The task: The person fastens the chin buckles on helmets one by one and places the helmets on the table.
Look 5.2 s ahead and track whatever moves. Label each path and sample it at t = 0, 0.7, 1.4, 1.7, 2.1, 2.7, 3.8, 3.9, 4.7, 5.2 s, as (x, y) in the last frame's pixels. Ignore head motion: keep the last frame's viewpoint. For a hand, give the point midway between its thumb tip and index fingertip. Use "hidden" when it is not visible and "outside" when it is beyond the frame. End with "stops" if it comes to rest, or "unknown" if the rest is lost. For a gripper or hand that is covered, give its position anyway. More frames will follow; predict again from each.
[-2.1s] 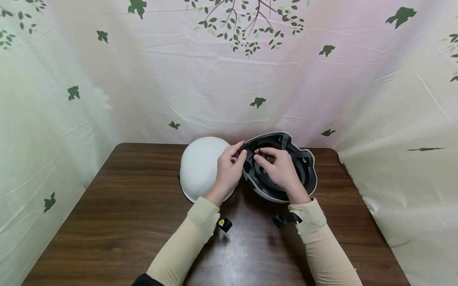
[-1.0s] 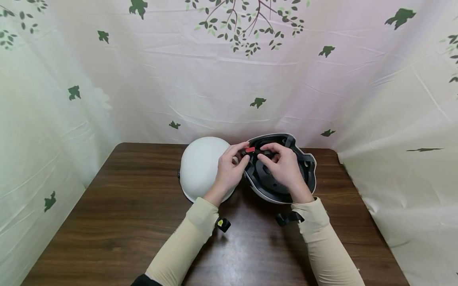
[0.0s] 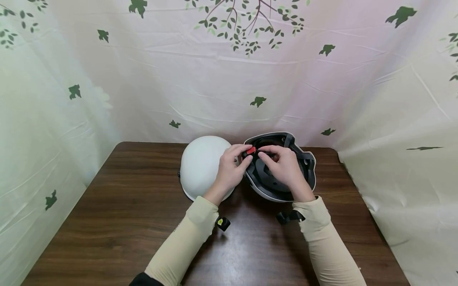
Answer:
left hand: (255, 151) (256, 152) (257, 153) (256, 153) (255, 155) (256, 167) (253, 156) stops

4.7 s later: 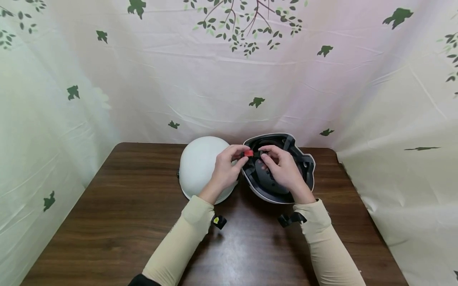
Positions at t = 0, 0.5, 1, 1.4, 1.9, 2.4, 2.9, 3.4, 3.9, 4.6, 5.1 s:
left hand: (252, 154) (253, 155) (254, 155) (254, 156) (254, 156) (254, 156) (255, 157) (256, 157) (256, 158) (260, 159) (261, 160)
right hand: (264, 153) (259, 156) (260, 158) (259, 159) (258, 159) (258, 159) (256, 160) (256, 161) (256, 163) (260, 163) (263, 163)

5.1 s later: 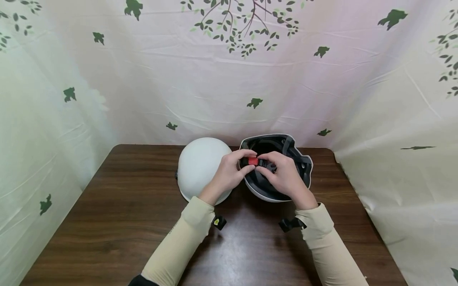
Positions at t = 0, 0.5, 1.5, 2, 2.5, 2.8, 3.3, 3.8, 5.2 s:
left hand: (259, 161) (256, 162) (254, 166) (254, 172) (251, 173) (249, 173) (247, 171) (248, 174) (256, 184)
right hand: (261, 164) (265, 166) (268, 168) (282, 164) (301, 159) (305, 164) (310, 162) (316, 157) (316, 158)

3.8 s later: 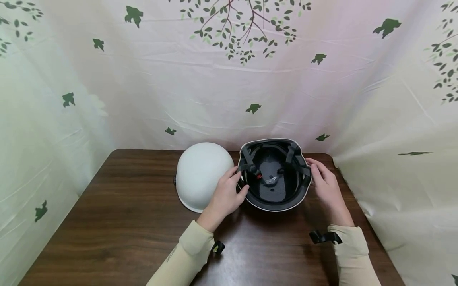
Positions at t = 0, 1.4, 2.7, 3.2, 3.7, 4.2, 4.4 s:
left hand: (247, 179) (255, 190) (258, 190) (285, 171) (296, 173) (294, 171) (291, 170)
right hand: (314, 163) (314, 163) (310, 161) (309, 161) (307, 162) stops

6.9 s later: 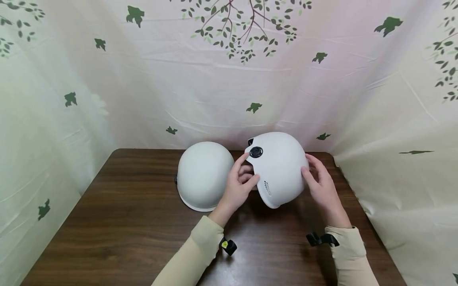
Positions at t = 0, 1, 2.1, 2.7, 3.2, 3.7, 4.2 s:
white helmet with chin strap: (278, 168) (278, 168) (280, 171) (278, 175) (278, 177) (276, 178) (274, 179)
left hand: (258, 164) (259, 167) (259, 174) (259, 176) (259, 177) (263, 186) (261, 191)
right hand: (308, 162) (308, 164) (305, 167) (298, 171) (295, 175) (292, 176) (289, 177)

